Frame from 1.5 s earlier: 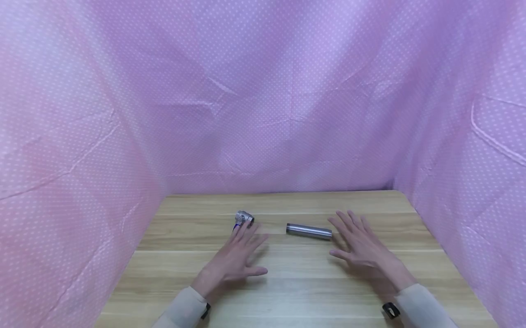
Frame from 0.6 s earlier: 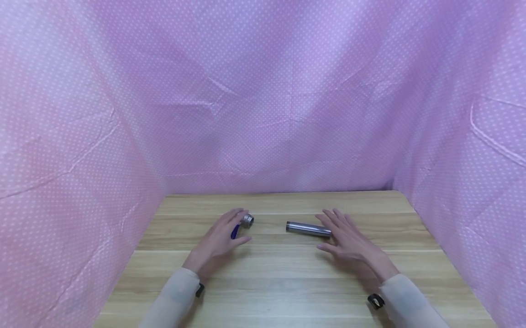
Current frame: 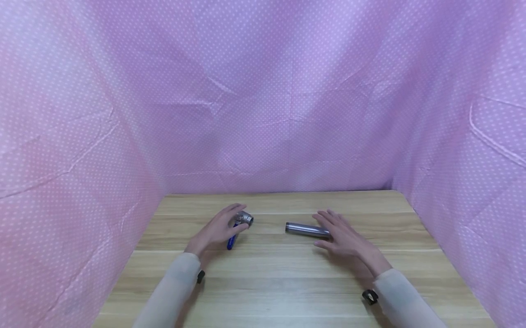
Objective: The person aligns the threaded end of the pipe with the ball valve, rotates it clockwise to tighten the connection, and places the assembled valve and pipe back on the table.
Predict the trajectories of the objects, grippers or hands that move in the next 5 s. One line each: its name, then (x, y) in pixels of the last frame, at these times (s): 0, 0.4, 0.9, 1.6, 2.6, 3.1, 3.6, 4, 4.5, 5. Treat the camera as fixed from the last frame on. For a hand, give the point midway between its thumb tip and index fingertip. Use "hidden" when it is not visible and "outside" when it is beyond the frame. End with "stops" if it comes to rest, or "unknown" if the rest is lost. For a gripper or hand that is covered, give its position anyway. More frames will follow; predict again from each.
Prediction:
steel ball valve with blue handle: (243, 220) (243, 220) (243, 219) (242, 224) (244, 226) (250, 222) (256, 220) stops
threaded steel pipe: (308, 231) (308, 231) (309, 231) (309, 232) (308, 230) (308, 223) (306, 219) stops
left hand: (243, 217) (242, 218) (241, 217) (242, 223) (245, 227) (248, 224) (254, 220) (255, 218) stops
right hand: (314, 231) (314, 232) (315, 235) (318, 237) (318, 234) (320, 227) (320, 222) (320, 219) (324, 220) (326, 218)

